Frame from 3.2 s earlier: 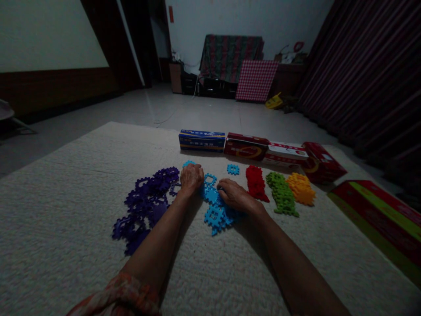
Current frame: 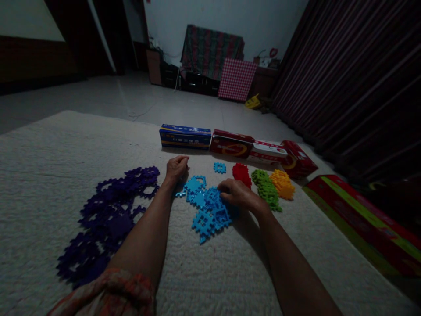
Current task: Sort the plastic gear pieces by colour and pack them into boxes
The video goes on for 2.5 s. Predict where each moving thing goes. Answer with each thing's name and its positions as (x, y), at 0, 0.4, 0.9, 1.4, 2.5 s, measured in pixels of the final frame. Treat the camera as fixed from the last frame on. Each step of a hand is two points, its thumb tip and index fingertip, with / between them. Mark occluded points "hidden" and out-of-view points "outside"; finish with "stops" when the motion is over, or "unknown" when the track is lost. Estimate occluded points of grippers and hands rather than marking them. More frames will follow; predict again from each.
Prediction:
light blue open gear piece: (214, 195) (220, 190) (216, 178) (214, 178) (217, 165)
right hand: (224, 195)/(218, 193) (226, 189)/(226, 188) (223, 182)/(217, 181) (209, 184)/(215, 179) (212, 167)/(218, 166)

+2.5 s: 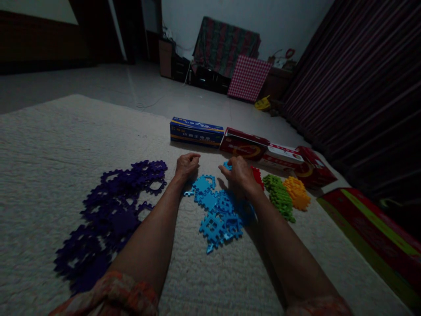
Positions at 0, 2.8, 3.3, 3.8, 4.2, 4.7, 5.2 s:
light blue open gear piece: hidden (224, 182) (231, 166) stops
light blue round-hole gear piece: (209, 181) (209, 181) (209, 181) (209, 181) (213, 189) (218, 175) (215, 181)
left hand: (197, 159)/(201, 156) (208, 164)/(210, 161) (197, 158)/(200, 154) stops
right hand: (222, 167)/(228, 167) (223, 190)/(224, 183) (237, 171)/(231, 162) (225, 179)/(219, 173) (212, 187)/(209, 185) (221, 176)/(219, 175) (213, 189)/(212, 180)

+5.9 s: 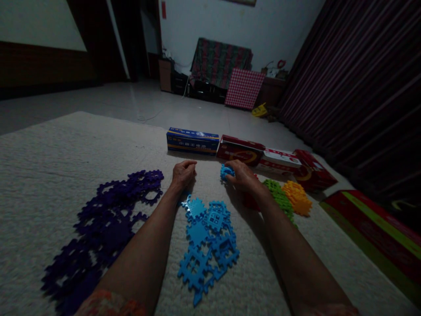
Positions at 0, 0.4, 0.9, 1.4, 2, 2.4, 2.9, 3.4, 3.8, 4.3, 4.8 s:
light blue solid gear piece: (196, 207) (196, 207) (193, 207) (195, 204) (198, 202) (198, 202) (198, 202) (198, 201) (222, 186) (228, 176) (228, 170)
light blue square-frame gear piece: (186, 201) (186, 201) (186, 201) (179, 198) (221, 169) (227, 171) (228, 171) (228, 171) (228, 171) hidden hidden
left hand: (195, 167)/(197, 162) (195, 167)/(197, 162) (185, 160)/(184, 156) (177, 160)/(174, 155) (196, 166)/(195, 160) stops
right hand: (227, 175)/(223, 167) (228, 175)/(225, 166) (195, 207)/(190, 198) (182, 206)/(181, 195) (219, 176)/(217, 165) (230, 174)/(224, 166) (222, 190)/(215, 185) (197, 210)/(196, 197) (221, 193)/(217, 179) (229, 185)/(225, 171) (231, 175)/(225, 165)

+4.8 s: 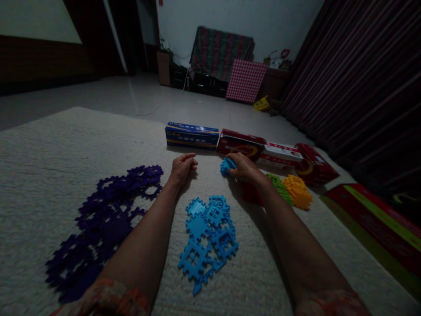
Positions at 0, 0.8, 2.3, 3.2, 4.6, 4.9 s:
light blue cut-out gear piece: (218, 201) (216, 204) (228, 166) (229, 165) (229, 165) hidden
light blue solid gear piece: (196, 208) (196, 208) (196, 208) (197, 209) (218, 177) (227, 168)
right hand: (231, 169)/(225, 160) (218, 203)/(218, 202) (233, 170)/(231, 170) (202, 203)/(199, 203) (218, 187)/(212, 171) (229, 179)/(227, 161)

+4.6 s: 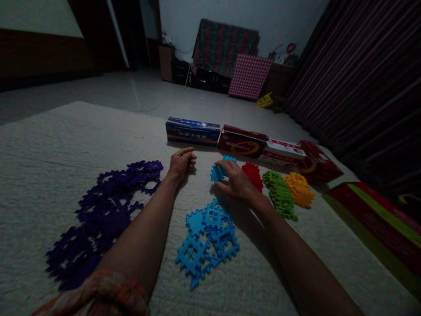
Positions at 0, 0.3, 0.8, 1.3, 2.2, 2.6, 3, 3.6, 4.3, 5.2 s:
light blue solid gear piece: (218, 173) (228, 164) (227, 163) (226, 164) (229, 162) (229, 162) (229, 162) (229, 162) hidden hidden
light blue grid gear piece: (213, 215) (213, 215) (213, 215) (213, 215) (215, 216) (210, 191) (209, 189) (211, 189) (227, 163) (230, 162)
right hand: (218, 183)/(213, 167) (229, 175)/(227, 157) (229, 176)/(226, 161) (225, 177)/(220, 165) (217, 213)/(214, 209) (214, 190)/(218, 189) (214, 196)/(210, 188) (212, 196)/(205, 186) (228, 179)/(225, 166) (226, 208)/(222, 208)

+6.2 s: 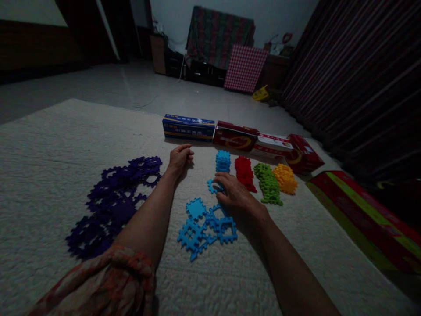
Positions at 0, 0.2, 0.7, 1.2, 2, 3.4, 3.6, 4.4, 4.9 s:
light blue round-hole gear piece: (214, 185) (215, 186) (218, 187) (223, 158) (222, 158) (222, 155) (222, 155) hidden hidden
light blue solid gear piece: (196, 208) (196, 208) (196, 208) (196, 208) (196, 208) (204, 183) (203, 185) (222, 158) (222, 158)
right hand: (222, 194)/(213, 184) (221, 194)/(212, 187) (223, 195)/(214, 186) (224, 173)/(223, 160) (220, 177)/(215, 170) (214, 187)/(208, 185) (211, 193)/(203, 186) (224, 175)/(222, 161) (224, 177)/(222, 163)

